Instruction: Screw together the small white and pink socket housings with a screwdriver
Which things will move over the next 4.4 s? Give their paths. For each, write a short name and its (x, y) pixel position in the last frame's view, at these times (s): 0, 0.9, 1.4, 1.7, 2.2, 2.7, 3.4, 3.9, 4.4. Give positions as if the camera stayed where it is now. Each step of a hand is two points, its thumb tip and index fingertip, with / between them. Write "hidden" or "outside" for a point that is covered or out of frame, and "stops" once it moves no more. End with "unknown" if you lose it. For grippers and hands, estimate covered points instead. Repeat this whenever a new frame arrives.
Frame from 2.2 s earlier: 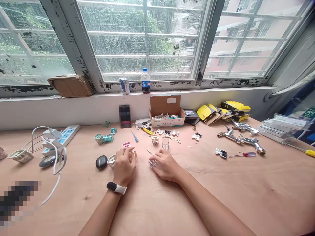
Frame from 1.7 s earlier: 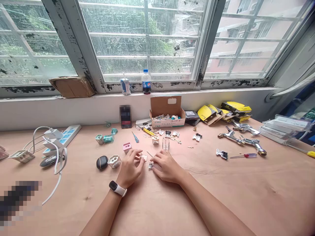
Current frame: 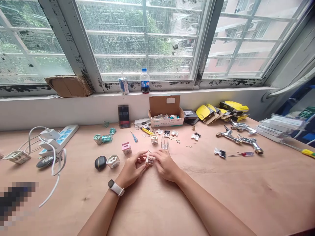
white two-hole housing cover: (148, 159) (149, 158) (165, 138) (165, 139) (165, 140) (165, 141) (163, 142) (166, 141) (145, 158)
clear plastic housing shell: (164, 144) (164, 144) (164, 144) (164, 144) (165, 145) (164, 146) (163, 147) (165, 146) (146, 163)
left hand: (148, 163)/(149, 152) (148, 160)/(146, 149) (142, 155)/(141, 148) (143, 156)/(142, 149) (143, 156)/(142, 149) (143, 157)/(143, 150) (144, 157)/(144, 151) (145, 158)/(144, 151) (147, 164)/(149, 150)
right hand: (155, 160)/(148, 157) (153, 159)/(151, 159) (170, 143)/(167, 142) (170, 141)/(168, 142) (168, 143)/(166, 142) (168, 144)/(164, 138) (165, 147)/(162, 138) (166, 145)/(167, 137) (151, 164)/(146, 153)

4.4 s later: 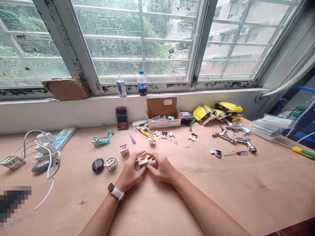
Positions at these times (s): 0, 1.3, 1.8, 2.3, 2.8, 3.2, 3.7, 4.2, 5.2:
screwdriver with red and purple handle: (157, 161) (157, 161) (157, 161) (157, 161) (156, 161) (153, 159) (153, 154) stops
white two-hole housing cover: (142, 159) (133, 156) (133, 156) (133, 156) (137, 155) (137, 155) (136, 154) (135, 155) (135, 157)
clear plastic housing shell: (143, 164) (133, 160) (133, 160) (133, 160) (138, 159) (137, 160) (136, 159) (135, 159) (135, 161)
left hand: (145, 165)/(146, 151) (137, 156)/(137, 147) (136, 157)/(137, 148) (135, 157)/(136, 148) (138, 159)/(140, 149) (137, 161)/(139, 150) (138, 159)/(139, 153) (138, 156)/(139, 158) (138, 156)/(137, 161)

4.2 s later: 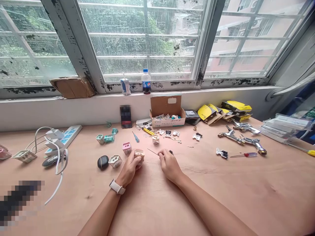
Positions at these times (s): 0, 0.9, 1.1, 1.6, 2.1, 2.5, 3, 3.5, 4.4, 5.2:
screwdriver with red and purple handle: (157, 154) (156, 155) (157, 154) (163, 152) (161, 152) (161, 151) (160, 151) (160, 152) (159, 152) (152, 166)
white two-hole housing cover: (139, 153) (139, 155) (140, 153) (150, 155) (143, 143) stops
clear plastic housing shell: (139, 158) (139, 160) (140, 159) (149, 160) (143, 147) stops
pink two-hole housing cover: (127, 146) (127, 146) (127, 146) (127, 146) (127, 145) (135, 157) (141, 160) (145, 160) (144, 160) (146, 164)
clear plastic housing shell: (127, 151) (127, 151) (127, 151) (127, 151) (132, 157) (135, 161) (141, 165) (140, 161) (141, 164) (143, 167)
left hand: (142, 155)/(143, 157) (142, 154)/(141, 159) (146, 158)/(143, 152) (151, 163)/(148, 149) (132, 154)/(132, 144) (139, 158)/(137, 145) (147, 165)/(146, 151) (153, 166)/(149, 152) (148, 162)/(146, 163) (149, 166)/(146, 167)
right hand: (161, 154)/(158, 157) (159, 154)/(160, 160) (159, 154)/(160, 160) (162, 150)/(161, 156) (161, 151)/(161, 157) (161, 151)/(161, 157) (161, 151)/(160, 157) (161, 151)/(161, 157) (160, 152)/(161, 158) (153, 167)/(150, 170)

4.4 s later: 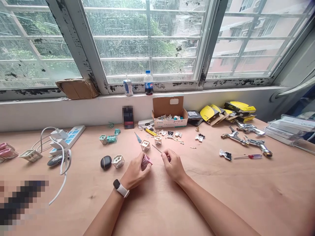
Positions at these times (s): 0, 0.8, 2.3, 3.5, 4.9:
screwdriver with red and purple handle: (162, 153) (155, 167) (159, 159) (161, 157) (164, 157)
pink two-hole housing cover: (146, 161) (148, 165) (157, 166) (153, 168) (144, 158)
clear plastic housing shell: (143, 165) (145, 168) (141, 159) (133, 155) (133, 155)
left hand: (150, 163)/(148, 164) (152, 167)/(149, 168) (146, 161)/(147, 149) (155, 172)/(157, 165) (148, 159)/(148, 151)
right hand: (163, 153)/(163, 159) (156, 168)/(153, 171) (159, 161)/(155, 161) (161, 159)/(159, 156) (164, 154)/(166, 156)

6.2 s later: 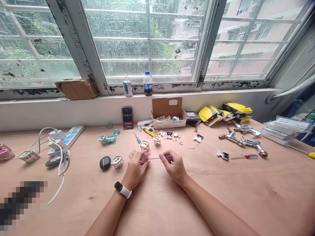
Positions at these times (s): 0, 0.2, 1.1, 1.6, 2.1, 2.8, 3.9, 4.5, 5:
left hand: (147, 161)/(149, 151) (147, 161)/(149, 151) (148, 162)/(149, 151) (147, 161)/(148, 150) (147, 161)/(149, 151) (147, 161)/(150, 148) (152, 162)/(156, 155) (148, 159)/(148, 151) (152, 162)/(151, 153)
right hand: (161, 155)/(162, 159) (160, 156)/(161, 158) (162, 158)/(160, 155) (161, 158)/(161, 152) (161, 158)/(161, 152) (164, 155)/(164, 151) (164, 157)/(165, 155) stops

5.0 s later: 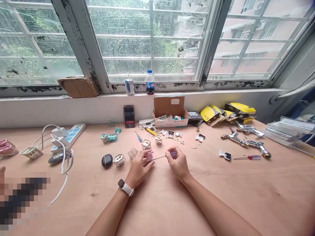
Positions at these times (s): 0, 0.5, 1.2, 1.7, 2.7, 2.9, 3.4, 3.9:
left hand: (154, 161)/(153, 152) (153, 161)/(153, 154) (153, 161)/(154, 153) (152, 166)/(156, 153) (154, 162)/(158, 159) (153, 162)/(158, 159) (151, 161)/(157, 157) (150, 159)/(154, 153)

